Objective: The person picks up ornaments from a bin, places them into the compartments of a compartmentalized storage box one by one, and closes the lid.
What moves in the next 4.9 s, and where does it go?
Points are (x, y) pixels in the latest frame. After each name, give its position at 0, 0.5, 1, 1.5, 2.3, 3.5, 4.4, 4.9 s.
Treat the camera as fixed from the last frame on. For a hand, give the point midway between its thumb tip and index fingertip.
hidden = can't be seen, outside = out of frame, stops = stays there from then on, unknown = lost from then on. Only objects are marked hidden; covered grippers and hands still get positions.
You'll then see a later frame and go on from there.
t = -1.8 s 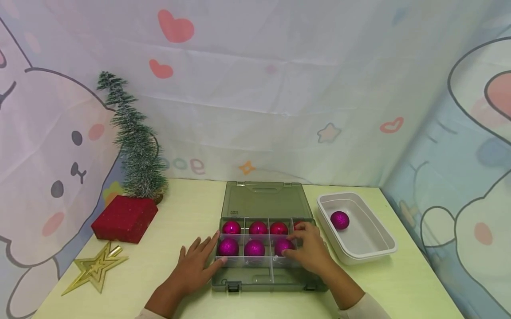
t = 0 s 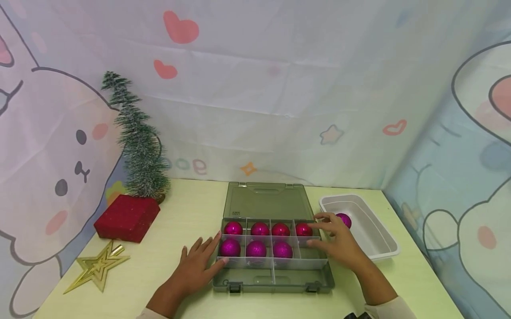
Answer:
magenta glitter ball ornament: (343, 221) (343, 221) (343, 221) (341, 223) (342, 223) (355, 212) (336, 218) (327, 227)
right hand: (302, 229) (323, 218) (337, 211) (335, 212) (335, 218) (349, 206) (332, 214) (323, 222)

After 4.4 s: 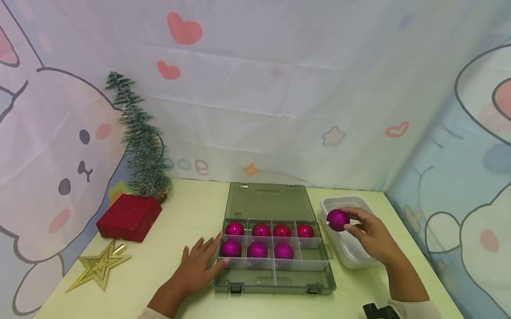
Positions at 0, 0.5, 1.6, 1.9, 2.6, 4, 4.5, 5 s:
magenta glitter ball ornament: (338, 220) (328, 229) (316, 244) (314, 247) (312, 251) stops
right hand: (333, 215) (324, 223) (311, 238) (309, 240) (308, 242) (305, 231) (301, 222) (304, 220)

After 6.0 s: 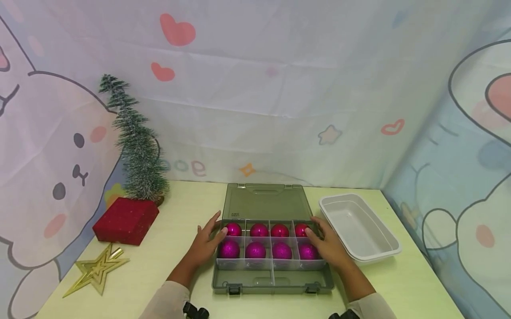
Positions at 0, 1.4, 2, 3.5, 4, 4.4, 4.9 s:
left hand: (224, 216) (223, 215) (223, 215) (222, 209) (216, 204) (213, 205) (219, 213)
right hand: (304, 219) (307, 219) (307, 219) (307, 213) (312, 209) (317, 210) (320, 214)

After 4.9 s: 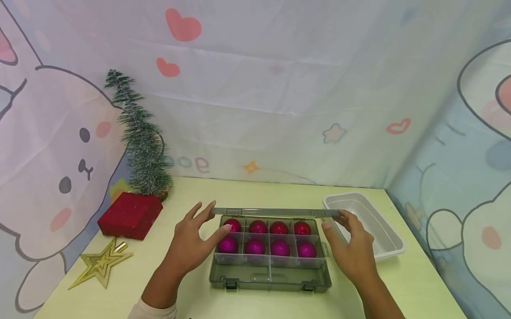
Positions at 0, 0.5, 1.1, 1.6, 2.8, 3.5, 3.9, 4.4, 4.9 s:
left hand: (222, 210) (225, 226) (227, 244) (227, 255) (227, 252) (232, 258) stops
right hand: (324, 213) (322, 226) (320, 247) (317, 260) (313, 259) (308, 267) (307, 271) stops

